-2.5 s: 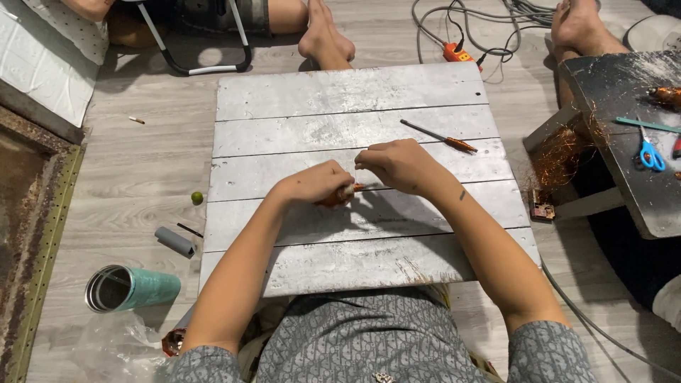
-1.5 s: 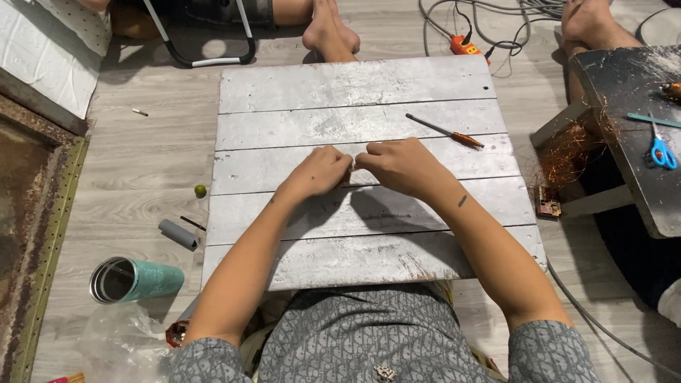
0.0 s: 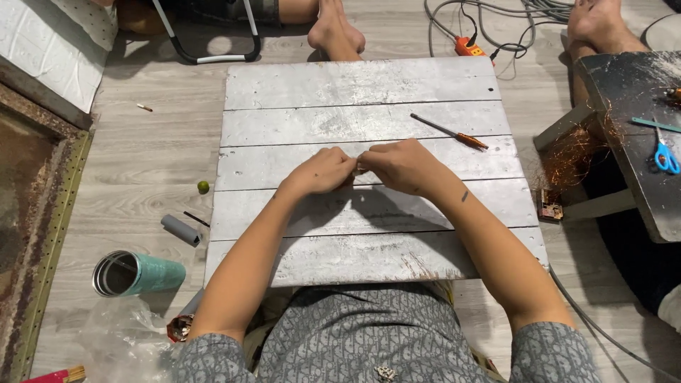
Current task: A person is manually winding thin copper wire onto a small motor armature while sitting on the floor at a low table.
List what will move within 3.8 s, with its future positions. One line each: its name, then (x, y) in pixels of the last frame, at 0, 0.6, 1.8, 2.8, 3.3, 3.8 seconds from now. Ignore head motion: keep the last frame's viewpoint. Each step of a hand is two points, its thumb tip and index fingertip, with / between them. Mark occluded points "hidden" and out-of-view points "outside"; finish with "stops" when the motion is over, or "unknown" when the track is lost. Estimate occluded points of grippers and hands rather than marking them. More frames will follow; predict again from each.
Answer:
copper-wound motor armature: (349, 176) (346, 192) (340, 175) (332, 161) (338, 178) (357, 182)
left hand: (353, 162)/(341, 187) (363, 176)/(339, 200) (350, 157)/(332, 182) (339, 143)/(338, 173) (355, 156)/(348, 185) (368, 166)/(355, 193)
right hand: (366, 161)/(360, 165) (377, 150)/(362, 155) (363, 168)/(351, 170) (358, 165)/(354, 171) (373, 154)/(363, 158) (381, 154)/(373, 159)

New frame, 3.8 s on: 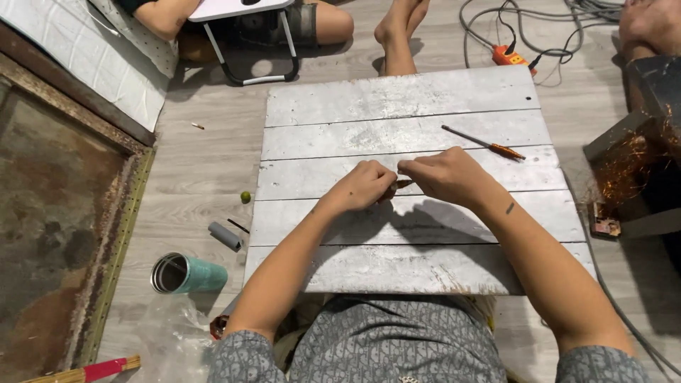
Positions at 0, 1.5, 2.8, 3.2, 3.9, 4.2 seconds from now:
copper-wound motor armature: (385, 190) (376, 162) (389, 214) (384, 191) (386, 210) (393, 193)
left hand: (396, 175)/(383, 202) (382, 137)/(392, 161) (408, 205)/(385, 226) (393, 175)/(375, 199) (408, 195)/(390, 219) (401, 184)/(385, 201)
right hand: (410, 164)/(402, 168) (418, 155)/(400, 150) (413, 182)/(404, 183) (407, 194)/(402, 196) (414, 193)/(402, 196) (413, 183)/(410, 184)

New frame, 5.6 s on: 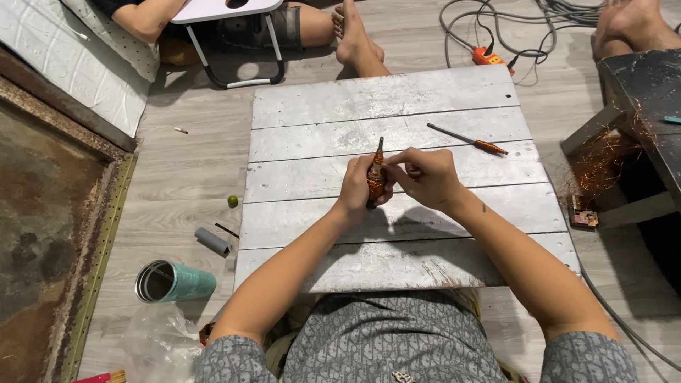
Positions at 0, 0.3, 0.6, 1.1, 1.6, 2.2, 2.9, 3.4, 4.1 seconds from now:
copper-wound motor armature: (375, 179) (376, 180) (377, 177) (377, 182) (385, 189) (370, 176) (372, 178) (374, 176) (360, 157)
left hand: (376, 152)/(389, 176) (377, 151)/(389, 175) (378, 153)/(389, 174) (378, 155)/(391, 180) (393, 175)/(380, 204) (372, 150)/(379, 184) (382, 155)/(377, 180) (384, 153)/(383, 176) (376, 143)/(372, 164)
right hand: (390, 162)/(386, 163) (388, 169)/(390, 168) (387, 168)/(389, 168) (392, 163)/(392, 164) (405, 165)/(400, 166) (392, 163)/(393, 160) (390, 164)/(394, 166) (395, 153)/(399, 153) (391, 153)/(380, 141)

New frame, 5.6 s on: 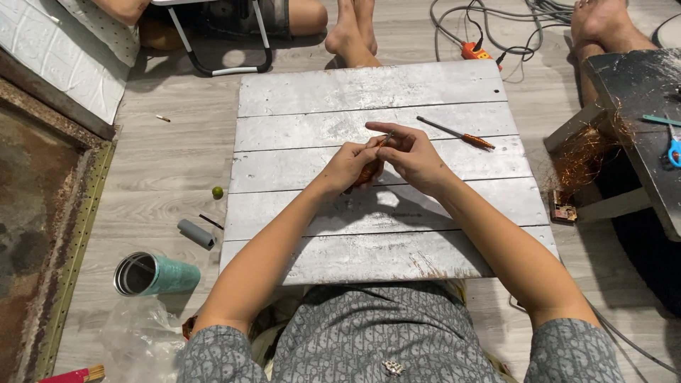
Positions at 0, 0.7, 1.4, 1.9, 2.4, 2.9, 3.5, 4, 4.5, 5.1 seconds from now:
copper-wound motor armature: (365, 173) (371, 172) (369, 182) (370, 174) (370, 173) (365, 181) (360, 160) (340, 143) (359, 161) (355, 155)
left hand: (383, 148)/(372, 175) (383, 142)/(381, 173) (381, 167)/(383, 182) (381, 161)/(377, 178) (382, 162)/(373, 184) (371, 139)/(383, 175) (361, 130)/(377, 156) (337, 125)/(352, 125) (352, 130)/(374, 150) (353, 132)/(365, 139)
right hand: (379, 155)/(371, 125) (383, 158)/(371, 127) (390, 170)/(376, 150) (411, 118)/(397, 112) (397, 161)/(386, 143) (387, 170)/(379, 165) (392, 142)/(387, 105) (376, 153)/(366, 133) (380, 146)/(378, 141) (368, 162)/(375, 156)

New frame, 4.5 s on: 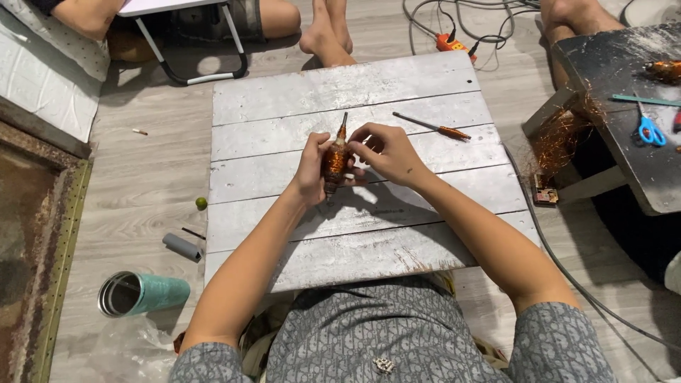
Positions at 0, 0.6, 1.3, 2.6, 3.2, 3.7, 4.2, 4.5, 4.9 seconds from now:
copper-wound motor armature: (335, 162) (331, 156) (334, 156) (335, 154) (332, 152) (332, 152) (330, 150) (333, 146) (334, 143)
left hand: (325, 131)/(350, 150) (327, 133)/(340, 139) (333, 136)/(346, 141) (334, 139)/(346, 134) (324, 141)/(333, 128) (320, 143)/(329, 124) (322, 142)/(332, 126) (327, 140)/(318, 120) (331, 134)/(324, 116)
right hand: (355, 146)/(352, 140) (344, 162)/(351, 156) (347, 159)/(349, 155) (346, 160)/(346, 160) (348, 161)/(347, 159) (346, 163)/(347, 160) (349, 157)/(341, 143) (348, 160)/(336, 131) (349, 159)/(338, 130)

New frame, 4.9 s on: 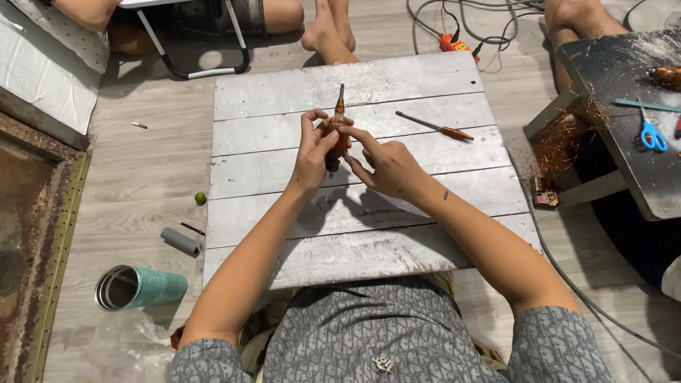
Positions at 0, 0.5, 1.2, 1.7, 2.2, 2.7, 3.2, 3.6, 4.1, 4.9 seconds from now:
copper-wound motor armature: (337, 140) (337, 142) (339, 139) (337, 140) (330, 133) (319, 127) (327, 130) (346, 127) (346, 132) (348, 138)
left hand: (334, 131)/(327, 113) (331, 128)/(331, 108) (333, 123)/(349, 112) (335, 126)/(329, 101) (336, 128)/(316, 105) (332, 124)/(311, 108) (342, 126)/(322, 107) (361, 129)/(347, 100) (365, 137)/(348, 105) (335, 131)/(344, 112)
right hand: (352, 157)/(341, 127) (354, 155)/(352, 155) (366, 135)/(359, 136) (363, 137)/(363, 137) (350, 152)/(353, 148) (339, 166)/(339, 127) (341, 173)/(342, 133) (355, 142)/(341, 128) (344, 136)/(340, 148) (356, 127)/(342, 130)

